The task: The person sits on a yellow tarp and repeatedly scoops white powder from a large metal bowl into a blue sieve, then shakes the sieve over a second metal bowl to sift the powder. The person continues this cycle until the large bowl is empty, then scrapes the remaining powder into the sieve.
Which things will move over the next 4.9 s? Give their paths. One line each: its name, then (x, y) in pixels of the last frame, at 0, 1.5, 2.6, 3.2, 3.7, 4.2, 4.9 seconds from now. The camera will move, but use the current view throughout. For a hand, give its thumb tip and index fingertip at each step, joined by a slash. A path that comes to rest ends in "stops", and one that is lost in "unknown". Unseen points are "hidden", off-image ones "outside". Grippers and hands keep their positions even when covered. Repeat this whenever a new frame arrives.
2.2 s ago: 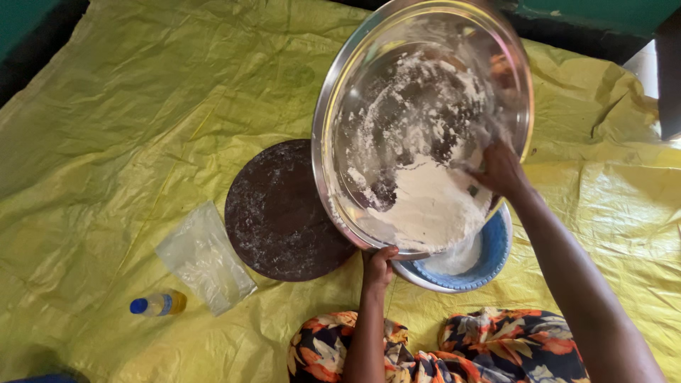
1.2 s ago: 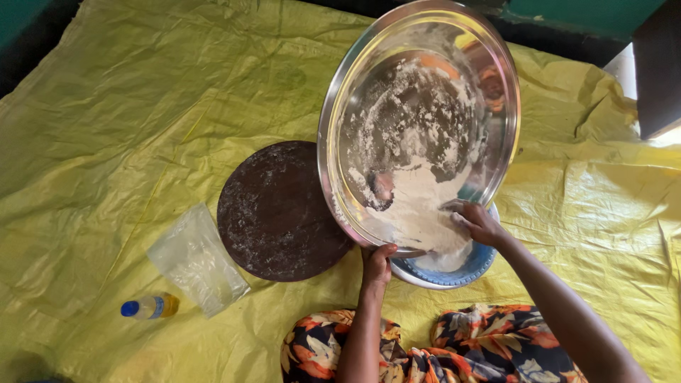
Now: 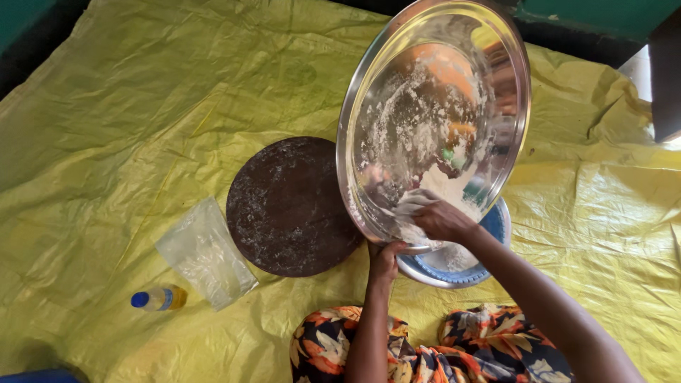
large steel bowl: (433, 124) (439, 125) (411, 116) (461, 123) (531, 151) (538, 162) (516, 178)
left hand: (402, 246)/(388, 221) (404, 244)/(391, 221) (396, 242)/(380, 222) (401, 244)/(390, 226) (407, 235)/(404, 229) (408, 232)/(407, 233) (403, 228)/(405, 233)
right hand: (418, 219)/(398, 216) (439, 221)/(440, 215) (476, 233)/(479, 219) (531, 183)/(522, 177) (560, 193)/(548, 187) (577, 186)/(567, 174) (585, 189)/(576, 171)

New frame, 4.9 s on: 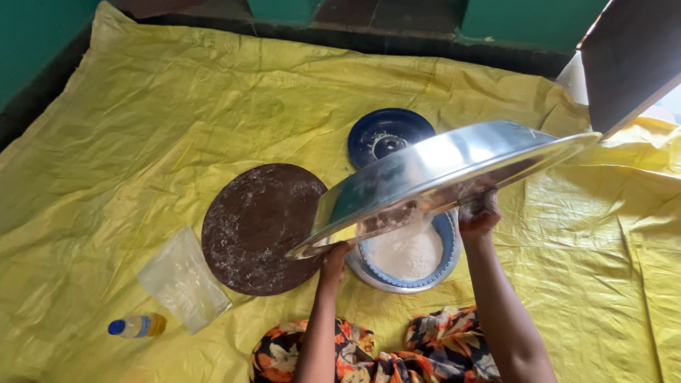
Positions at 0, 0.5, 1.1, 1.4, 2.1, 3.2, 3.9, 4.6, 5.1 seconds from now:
large steel bowl: (442, 186) (455, 166) (402, 127) (408, 126) (403, 130) (391, 131) (377, 128) (387, 134) (369, 127)
left hand: (348, 241)/(351, 245) (355, 233)/(348, 226) (351, 239)/(348, 233) (349, 239)/(346, 233) (343, 241)/(330, 226) (337, 242)/(331, 233) (339, 243)/(332, 234) (334, 246)/(328, 236) (330, 241)/(321, 237)
right hand: (497, 191)/(491, 175) (496, 178)/(485, 172) (445, 197)/(460, 189) (367, 253)/(369, 218) (407, 211)/(428, 179) (408, 229)/(419, 213) (344, 269)/(343, 221) (428, 174)/(454, 144) (379, 267)/(380, 232)

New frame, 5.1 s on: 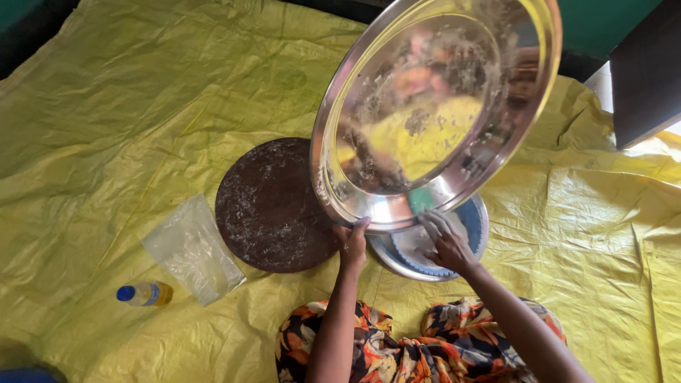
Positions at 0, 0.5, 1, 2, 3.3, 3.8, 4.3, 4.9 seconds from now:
large steel bowl: (434, 106) (425, 110) (442, 106) (277, 158) (276, 194) (288, 181) stops
left hand: (365, 221)/(353, 216) (375, 224)/(365, 214) (378, 222)/(376, 220) (318, 226)/(311, 221) (312, 238)/(320, 234) (405, 241)/(384, 237) (404, 248)/(391, 225) (401, 233)/(374, 207)
right hand: (415, 249)/(421, 215) (478, 186)/(482, 187) (435, 234)/(431, 226) (441, 234)/(444, 223) (458, 234)/(453, 218) (470, 225)/(480, 202) (475, 221)/(476, 198) (475, 218)/(481, 200)

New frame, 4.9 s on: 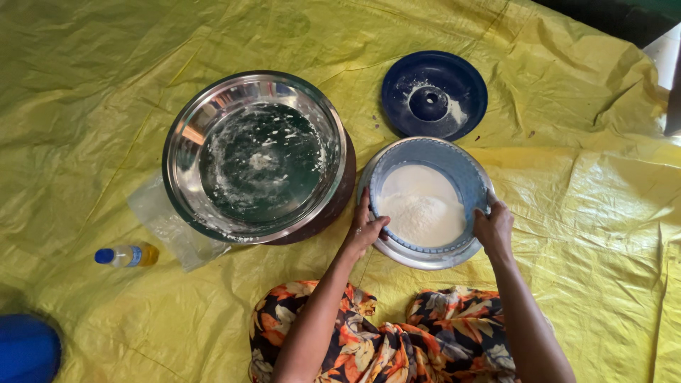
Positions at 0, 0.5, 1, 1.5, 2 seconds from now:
blue plastic sieve: (428, 198) (441, 193) (451, 188) (439, 196) (441, 193)
left hand: (390, 217)/(366, 184) (375, 199)/(365, 183) (360, 190)/(366, 190) stops
right hand: (476, 210)/(488, 190) (484, 205)/(482, 198) (493, 213)/(493, 206) (489, 212)/(487, 209) (487, 213)/(487, 208)

